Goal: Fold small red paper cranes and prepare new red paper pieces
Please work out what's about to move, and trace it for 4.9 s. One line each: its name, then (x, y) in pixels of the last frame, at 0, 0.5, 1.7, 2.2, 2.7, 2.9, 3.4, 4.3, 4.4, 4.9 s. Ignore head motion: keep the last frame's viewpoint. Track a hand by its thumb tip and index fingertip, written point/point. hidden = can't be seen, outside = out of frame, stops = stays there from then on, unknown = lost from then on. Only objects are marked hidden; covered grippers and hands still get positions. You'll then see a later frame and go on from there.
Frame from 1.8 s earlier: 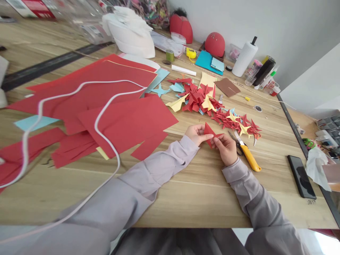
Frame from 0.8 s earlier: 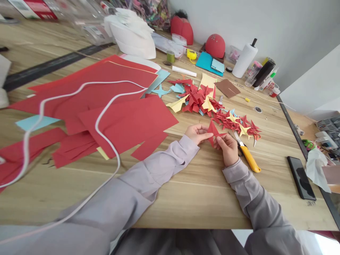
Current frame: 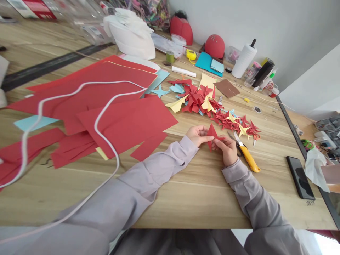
small red folded paper star: (212, 135) (215, 135) (220, 139) (218, 140) stops

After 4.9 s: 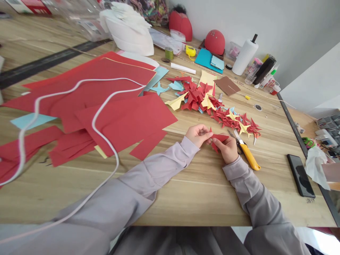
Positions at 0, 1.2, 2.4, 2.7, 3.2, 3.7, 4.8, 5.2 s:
left hand: (216, 133)/(209, 134) (217, 136)/(212, 130) (213, 131)/(210, 130) (209, 123)/(208, 123) (214, 129)/(210, 127) (217, 138)/(215, 128) (216, 137)/(215, 125) (215, 136)/(214, 130)
right hand: (213, 138)/(213, 141) (216, 138)/(216, 140) (212, 141)/(213, 143) (212, 141)/(215, 144) (213, 139)/(213, 138) (216, 137)/(214, 136) (215, 137)/(214, 138) (224, 131)/(217, 137)

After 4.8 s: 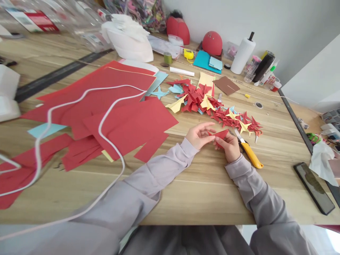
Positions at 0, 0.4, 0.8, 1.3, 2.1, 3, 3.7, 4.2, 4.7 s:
small red folded paper star: (220, 135) (219, 134) (217, 133) (214, 131) (213, 134) (217, 131) (214, 132) stops
left hand: (216, 136)/(215, 125) (216, 136)/(215, 130) (214, 131)/(213, 132) (214, 131)/(207, 129) (216, 133)/(206, 131) (215, 130)/(212, 128) (212, 134)/(216, 128) (212, 128)/(211, 122) (214, 129)/(214, 129)
right hand: (215, 137)/(215, 137) (224, 131)/(217, 137) (219, 135)/(218, 135) (215, 136)/(215, 134) (214, 137)/(214, 138) (217, 134)/(218, 141) (219, 130)/(217, 137) stops

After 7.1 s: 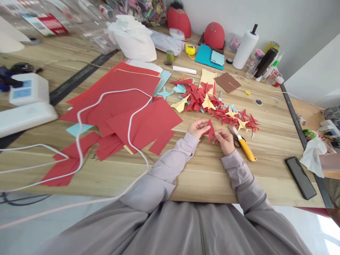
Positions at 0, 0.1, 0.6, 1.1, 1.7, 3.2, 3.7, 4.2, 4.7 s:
left hand: (212, 127)/(210, 121) (212, 127)/(210, 121) (213, 128)/(210, 123) (213, 129)/(211, 125) (215, 131)/(215, 122) (215, 131)/(214, 127) stops

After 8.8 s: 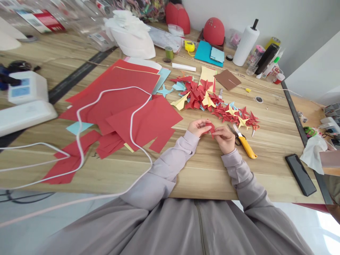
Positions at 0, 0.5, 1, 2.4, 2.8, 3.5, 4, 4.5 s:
right hand: (214, 134)/(212, 135) (216, 131)/(216, 128) (213, 134)/(214, 128) (213, 134)/(215, 131) (213, 134)/(214, 131) (215, 134)/(212, 132) (217, 133)/(215, 132) (217, 133)/(217, 130)

